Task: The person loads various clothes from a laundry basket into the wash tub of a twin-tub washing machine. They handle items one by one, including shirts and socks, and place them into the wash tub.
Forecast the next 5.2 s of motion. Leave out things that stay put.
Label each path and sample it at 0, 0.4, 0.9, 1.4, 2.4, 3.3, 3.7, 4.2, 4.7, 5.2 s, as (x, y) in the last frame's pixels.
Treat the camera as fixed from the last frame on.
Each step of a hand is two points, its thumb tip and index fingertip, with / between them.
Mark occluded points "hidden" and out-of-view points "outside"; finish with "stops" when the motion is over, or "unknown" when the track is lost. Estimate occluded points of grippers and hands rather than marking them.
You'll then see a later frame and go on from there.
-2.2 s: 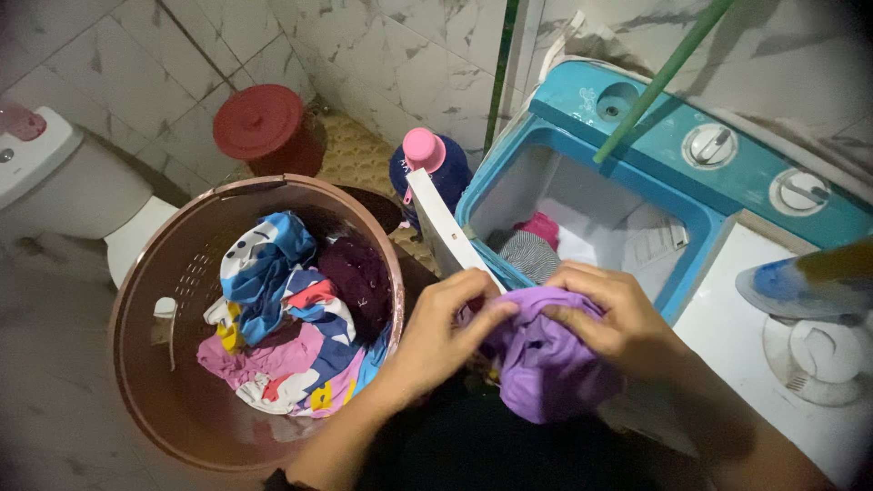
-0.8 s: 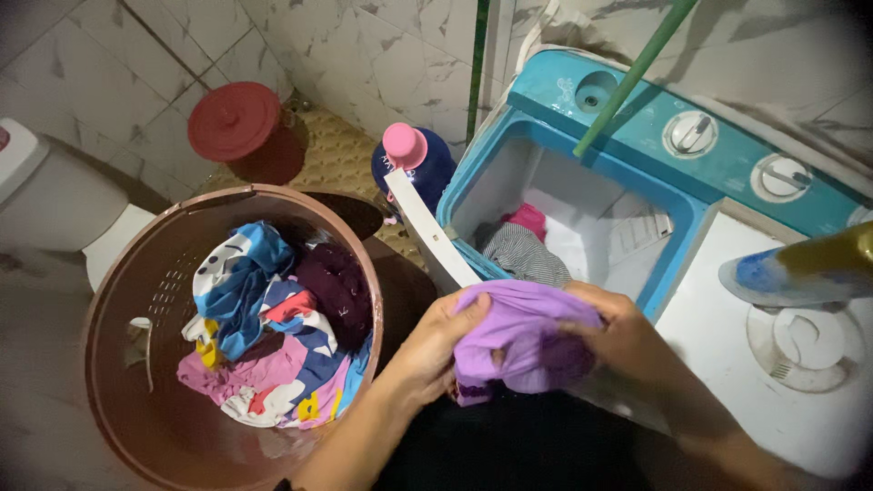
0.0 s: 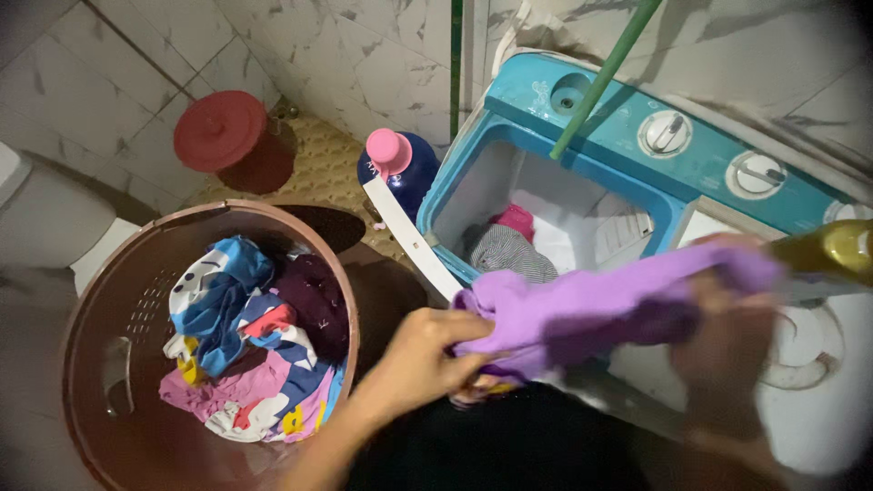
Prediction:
lilac shirt: (587, 314) (619, 297) (648, 241) (533, 276) stops
maroon garment with bow print: (314, 300) (314, 300) (314, 300) (314, 300) (314, 300) (314, 300) (343, 282) (277, 339) (393, 290) (515, 262)
white washer lid: (412, 240) (412, 240) (412, 240) (417, 244) (430, 206) (432, 169) stops
left hand: (494, 351)/(483, 340) (450, 286)/(438, 273) (623, 292)/(627, 240) (476, 301)/(440, 263) (434, 299)/(397, 261) (341, 358)/(314, 329) (254, 383)/(236, 363) (299, 391)/(176, 340) (327, 344)/(297, 299) (470, 356)/(436, 268)
right hand: (674, 277)/(680, 265) (770, 242)/(781, 224) (678, 257)/(696, 222) (501, 331)/(491, 308) (432, 302)/(435, 275) (351, 285)/(343, 267) (370, 324)/(325, 306) (317, 326)/(287, 306) (473, 254)/(487, 187) (556, 273)/(556, 266)

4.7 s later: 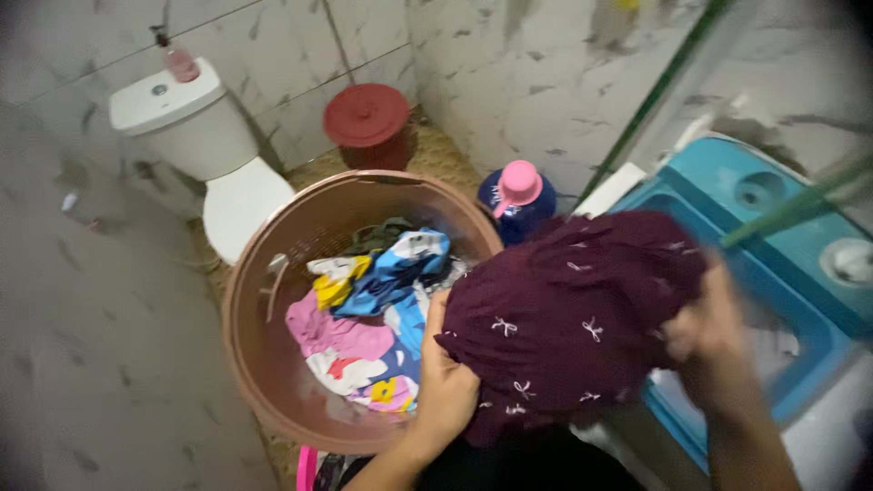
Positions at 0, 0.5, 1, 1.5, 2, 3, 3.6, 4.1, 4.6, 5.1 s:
maroon garment with bow print: (566, 314) (676, 329) (615, 371) (645, 361) (648, 355) (693, 323) (679, 350) (820, 342) (619, 328) (619, 328)
left hand: (496, 341)/(477, 289) (650, 407)/(634, 310) (627, 388)/(618, 333) (575, 375)/(550, 350) (563, 371)/(537, 342) (641, 383)/(632, 333) (760, 432)/(743, 304) (707, 344)/(706, 301) (648, 348)/(640, 293) (637, 374)/(628, 315)
right hand: (652, 308)/(683, 250) (701, 354)/(693, 347) (668, 406)/(672, 338) (728, 394)/(726, 330) (784, 377)/(782, 339) (808, 367)/(841, 336) (723, 383)/(754, 337) outside (746, 385)/(803, 349) (643, 381)/(675, 334)

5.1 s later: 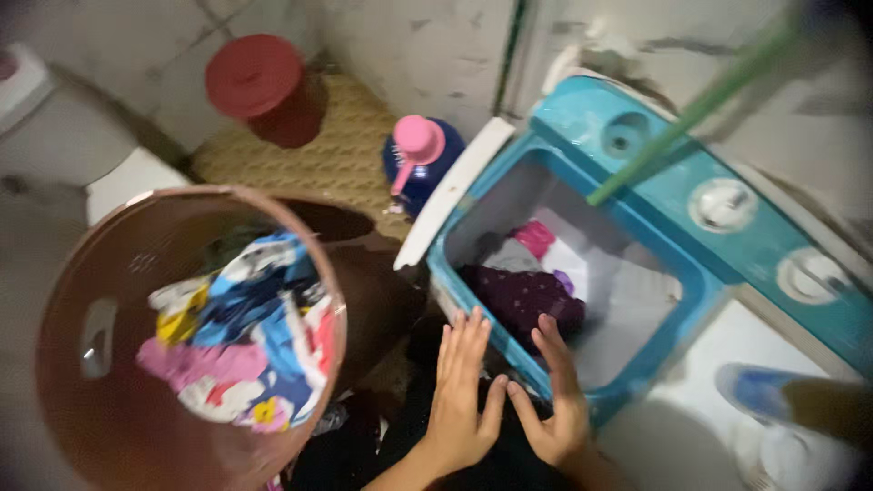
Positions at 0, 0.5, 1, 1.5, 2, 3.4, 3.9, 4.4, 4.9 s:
blue and yellow cartoon-print garment: (252, 303) (252, 303) (282, 285) (245, 334) (345, 332) (565, 350) (628, 332) (534, 312) (602, 310)
left hand: (499, 381)/(483, 321) (312, 388)/(269, 348) (204, 377)/(183, 349) (218, 405)/(178, 342) (233, 370)/(232, 346) (605, 358)/(636, 300) (587, 391)/(558, 273) (553, 343)/(578, 328) (527, 345)/(547, 299)
right hand: (514, 383)/(540, 333) (354, 361)/(337, 326) (332, 334)/(302, 344) (267, 371)/(248, 357) (403, 297)/(389, 229) (631, 386)/(716, 306) (754, 357)/(755, 338) (630, 398)/(678, 320) (706, 350)/(703, 321)

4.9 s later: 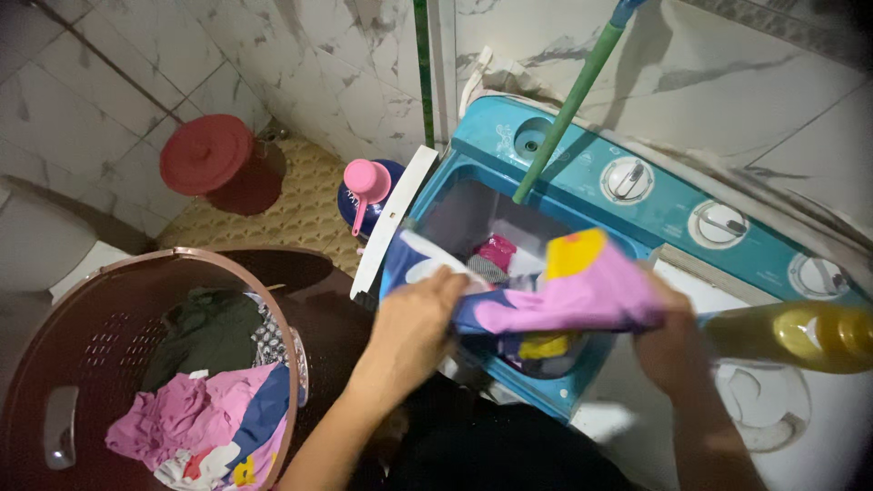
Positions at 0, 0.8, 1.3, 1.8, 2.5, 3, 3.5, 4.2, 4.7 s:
blue and yellow cartoon-print garment: (546, 293) (464, 286) stops
pink garment: (188, 415) (188, 415) (188, 415) (188, 415) (210, 382) (89, 430) (80, 375) (174, 394) (338, 392)
left hand: (460, 330)/(467, 284) (483, 370)/(460, 316) (390, 409)/(355, 366) (174, 457)/(138, 435) (151, 453)/(116, 433) (147, 466)/(106, 428) (171, 446)/(98, 395) (196, 474)/(107, 378) (260, 383)/(271, 355)
right hand: (620, 300)/(613, 276) (514, 391)/(539, 333) (406, 395)/(397, 336) (262, 405)/(224, 402) (258, 403)/(253, 398) (197, 418)/(187, 407) (184, 314)/(182, 306) (326, 354)/(326, 288) (459, 318)/(467, 261)

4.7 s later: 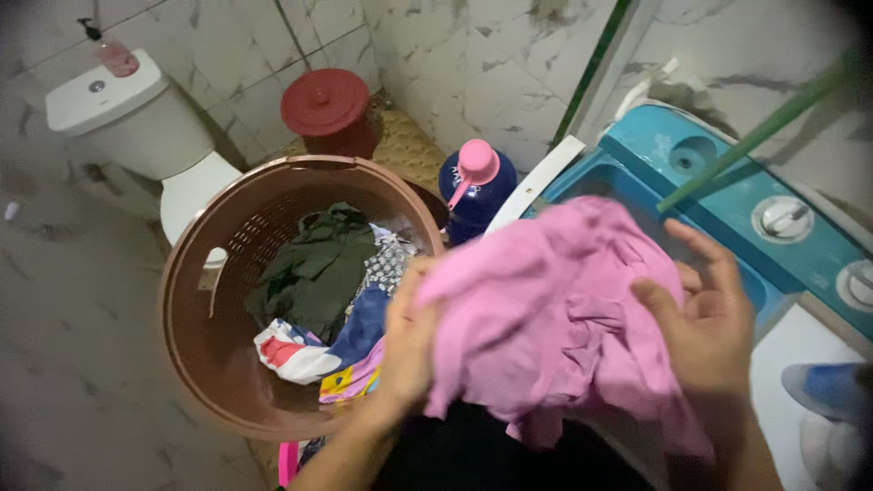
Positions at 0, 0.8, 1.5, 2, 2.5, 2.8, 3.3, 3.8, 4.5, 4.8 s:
pink garment: (552, 314) (614, 314) (548, 358) (578, 356) (640, 344) (538, 356) (551, 353) (542, 356) (556, 369) (530, 377)
left hand: (443, 294)/(456, 273) (597, 401)/(563, 289) (492, 319)/(502, 284) (494, 342)/(509, 324) (488, 372)/(497, 306) (500, 339)/(490, 329) (538, 371)/(520, 318) (442, 299)/(464, 297) (528, 391)/(529, 319) (498, 353)/(518, 339)
right hand: (642, 287)/(668, 235) (667, 310)/(664, 267) (622, 345)/(606, 312) (664, 343)/(658, 292) (693, 344)/(697, 299) (609, 371)/(606, 314) (605, 327)/(586, 306) (635, 348)/(619, 327) (551, 343)/(550, 327) (545, 386)/(529, 342)

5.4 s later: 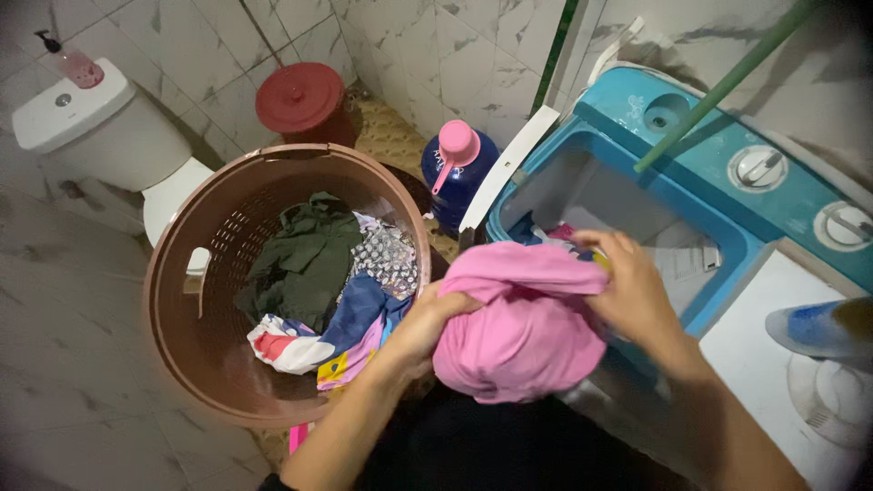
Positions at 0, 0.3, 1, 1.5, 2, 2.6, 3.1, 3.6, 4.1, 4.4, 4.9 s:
pink garment: (521, 321) (490, 315) (533, 323) (499, 311) (519, 334) (525, 330) (529, 329) (521, 324) (534, 298) (548, 294) (582, 296)
left hand: (477, 304)/(497, 283) (497, 304)/(506, 265) (511, 299)/(525, 282) (487, 291)/(490, 260) (490, 316)/(501, 305) (495, 315)/(503, 304) (487, 318)/(494, 307) (495, 308)/(503, 302) (483, 298)/(473, 296) (473, 304)/(452, 315) (478, 344)/(468, 328)
right hand: (587, 281)/(586, 239) (542, 339)/(528, 302) (552, 276)/(548, 250) (535, 344)/(521, 321) (540, 348)/(534, 318) (538, 316)/(537, 297) (550, 306)/(532, 303) (553, 298)/(535, 280) (603, 279)/(597, 262) (622, 273)/(616, 242) (651, 272)/(646, 245)

